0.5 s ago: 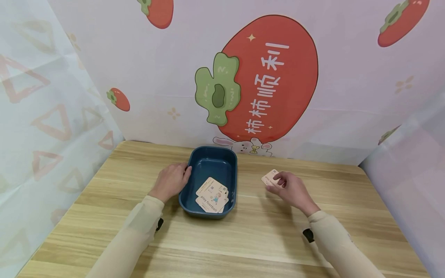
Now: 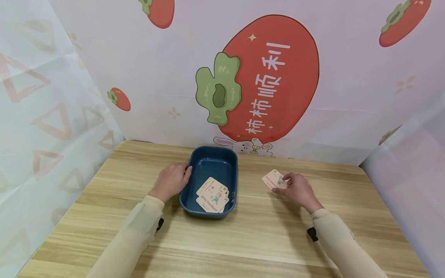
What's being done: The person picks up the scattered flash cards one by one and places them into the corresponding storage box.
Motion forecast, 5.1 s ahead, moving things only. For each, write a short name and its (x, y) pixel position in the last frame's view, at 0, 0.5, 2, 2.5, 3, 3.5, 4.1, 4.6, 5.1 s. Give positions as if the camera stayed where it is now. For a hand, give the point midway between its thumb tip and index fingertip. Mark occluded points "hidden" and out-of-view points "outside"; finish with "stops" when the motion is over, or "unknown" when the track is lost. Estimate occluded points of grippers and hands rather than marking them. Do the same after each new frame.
right hand: (279, 187) (283, 187) (284, 193) (287, 192) (288, 190) (289, 190) (288, 188) (287, 184) (281, 182)

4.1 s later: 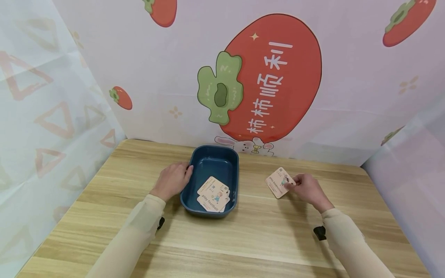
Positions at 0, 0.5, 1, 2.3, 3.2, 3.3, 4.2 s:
peach illustrated flash card: (280, 182) (279, 181) (273, 180) (241, 174) (224, 188) stops
right hand: (289, 188) (288, 184) (282, 182) (251, 177) (231, 188) (231, 190) (229, 186)

